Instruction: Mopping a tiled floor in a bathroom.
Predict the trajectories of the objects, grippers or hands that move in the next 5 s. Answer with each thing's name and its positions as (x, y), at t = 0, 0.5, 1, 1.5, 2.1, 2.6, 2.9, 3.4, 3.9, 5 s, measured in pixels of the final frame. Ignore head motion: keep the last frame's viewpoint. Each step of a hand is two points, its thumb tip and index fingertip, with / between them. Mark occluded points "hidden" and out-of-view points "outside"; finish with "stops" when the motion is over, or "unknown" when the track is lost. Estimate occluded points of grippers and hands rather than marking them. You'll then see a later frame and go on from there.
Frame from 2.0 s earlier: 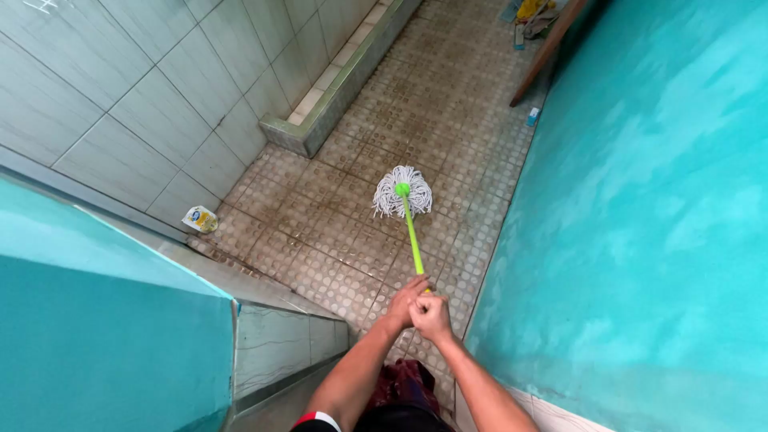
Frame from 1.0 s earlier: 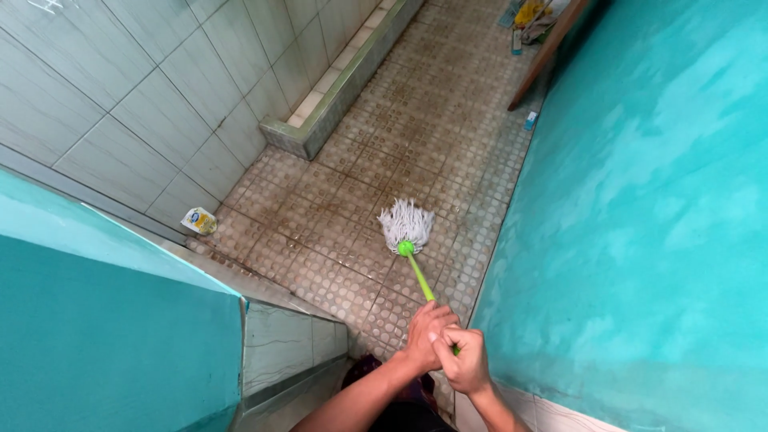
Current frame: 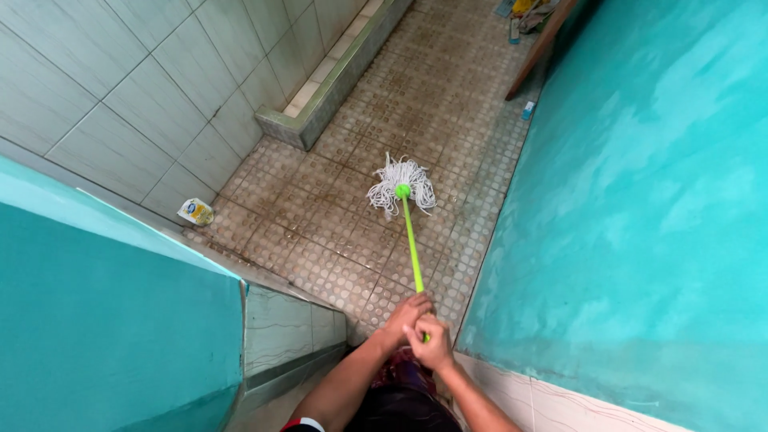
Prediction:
green-handled white string mop: (409, 227) (412, 217) (414, 225) (412, 211) (413, 210) (410, 219) (407, 212) (412, 213) (416, 242) (410, 265)
left hand: (430, 327)/(431, 312) (431, 315)/(433, 298) (450, 307)/(446, 296) (438, 288)/(436, 280) (437, 283)/(435, 274) (441, 291)/(435, 286) (439, 284)/(433, 279) (435, 284)/(432, 279) (446, 307)/(439, 304) (430, 350)/(428, 339)
right hand: (404, 329)/(422, 340) (406, 312)/(424, 321) (421, 304)/(431, 312) (406, 294)/(426, 301) (407, 286)/(425, 297) (413, 293)/(425, 300) (408, 291)/(425, 299) (409, 287)/(423, 295) (414, 309)/(431, 321) (393, 355)/(410, 365)

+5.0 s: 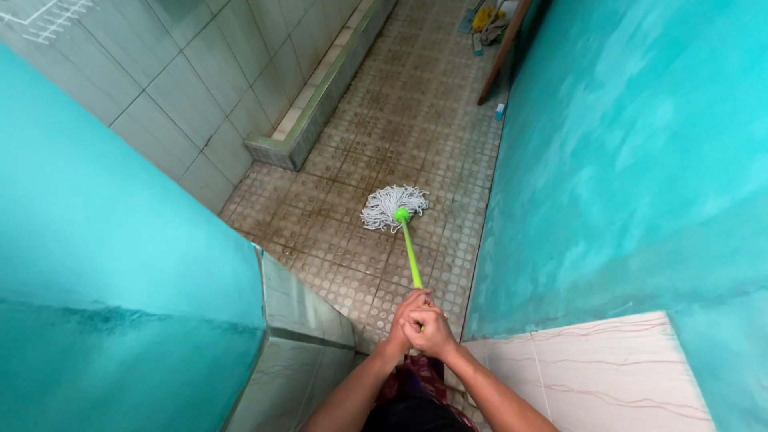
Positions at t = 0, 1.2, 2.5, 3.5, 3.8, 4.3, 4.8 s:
green-handled white string mop: (408, 241) (397, 292) (413, 324) (429, 349) (434, 392) (406, 413) outside
left hand: (437, 317)/(433, 308) (425, 368)/(419, 361) (458, 428)/(454, 420) outside outside outside outside
right hand: (403, 325)/(419, 332) (391, 370)/(407, 383) (418, 429)/outside outside outside outside outside

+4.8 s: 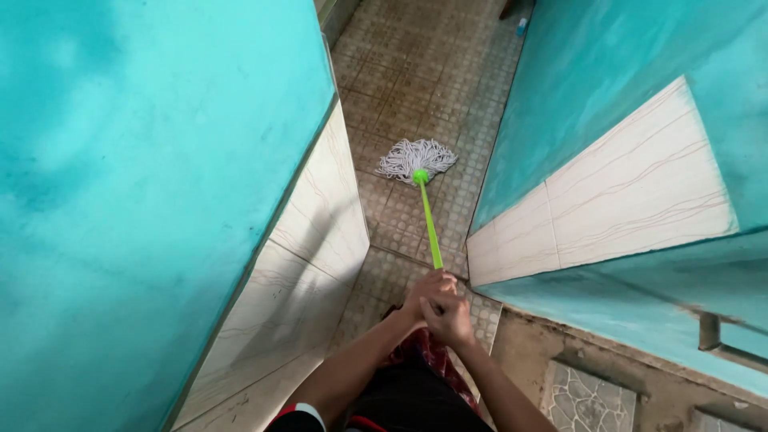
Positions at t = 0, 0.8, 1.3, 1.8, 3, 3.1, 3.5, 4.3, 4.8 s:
green-handled white string mop: (427, 210) (449, 252) (455, 270) (464, 315) (456, 340) (452, 359) (453, 356) (450, 342) (450, 365)
left hand: (452, 298)/(447, 298) (484, 342)/(478, 341) (489, 356)/(484, 350) (501, 411)/(497, 402) (490, 400)/(483, 393) (484, 399)/(472, 396) outside/(475, 429) (472, 406)/(463, 402) outside
right hand: (424, 300)/(437, 310) (453, 354)/(470, 364) (462, 372)/(476, 383) outside outside outside outside outside outside

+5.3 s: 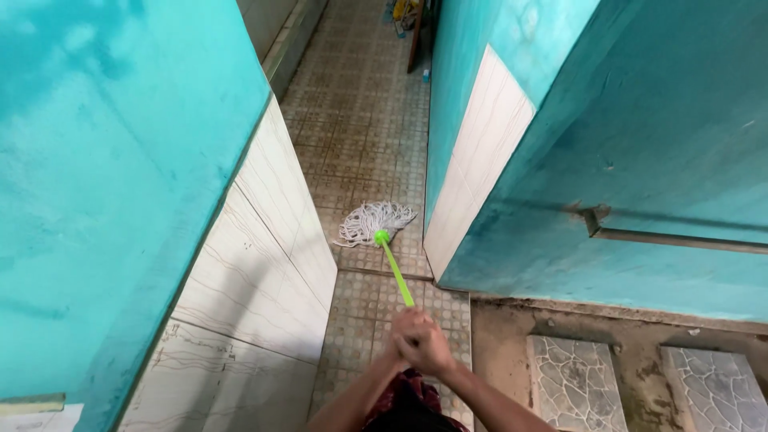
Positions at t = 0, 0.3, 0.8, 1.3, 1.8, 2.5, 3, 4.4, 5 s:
green-handled white string mop: (392, 262) (394, 262) (392, 258) (383, 257) (380, 272) (385, 301) (401, 336) outside outside
left hand: (407, 377)/(404, 377) (378, 385)/(379, 383) (401, 317)/(405, 317) (434, 352)/(428, 347) (405, 359)/(405, 350) (413, 376)/(413, 366) (435, 395)/(433, 400) outside outside
right hand: (399, 338)/(406, 342) (397, 339)/(407, 346) (392, 342)/(398, 349) (380, 345)/(387, 349) (370, 366)/(381, 374) (376, 398)/(387, 404) (402, 422)/(419, 431) outside outside

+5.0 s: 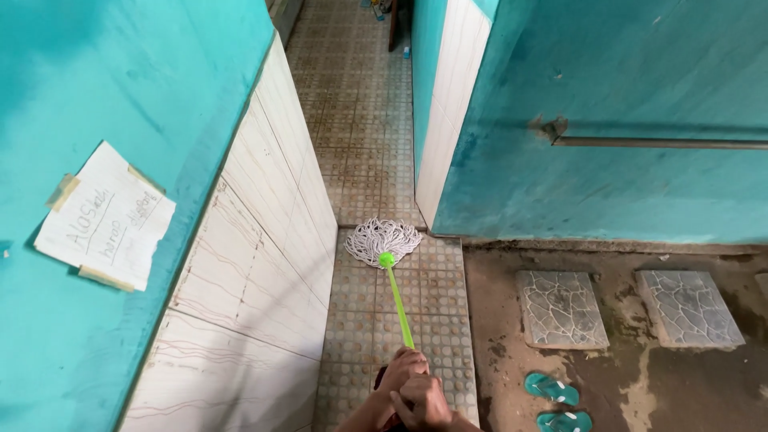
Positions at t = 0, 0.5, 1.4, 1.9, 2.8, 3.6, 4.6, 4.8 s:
green-handled white string mop: (395, 292) (384, 305) (406, 333) (426, 349) (451, 363) (440, 354) (433, 357) (436, 361)
left hand: (435, 378)/(423, 378) (427, 382)/(422, 377) (453, 431)/(439, 424) outside outside outside (471, 419)/(468, 412) outside
right hand: (394, 396)/(412, 403) (392, 398)/(407, 408) outside outside outside outside outside outside

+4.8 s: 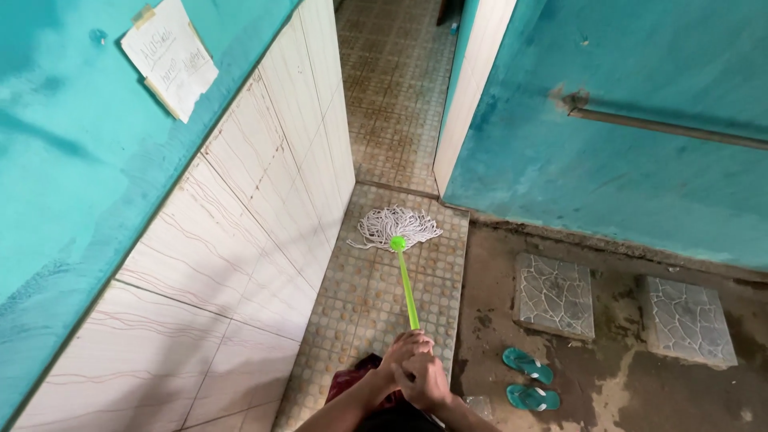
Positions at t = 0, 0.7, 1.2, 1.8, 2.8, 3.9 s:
green-handled white string mop: (404, 274) (403, 273) (397, 248) (384, 247) (383, 253) (400, 252)
left hand: (429, 356)/(429, 351) (432, 357)/(432, 348) (425, 332)/(426, 321) (411, 309)/(410, 304) (414, 341)/(412, 331) (431, 347)/(426, 341)
right hand: (395, 368)/(409, 377) (402, 359)/(416, 371) (397, 330)/(407, 335) (377, 309)/(386, 316) (377, 359)/(392, 362) (388, 367)/(406, 367)

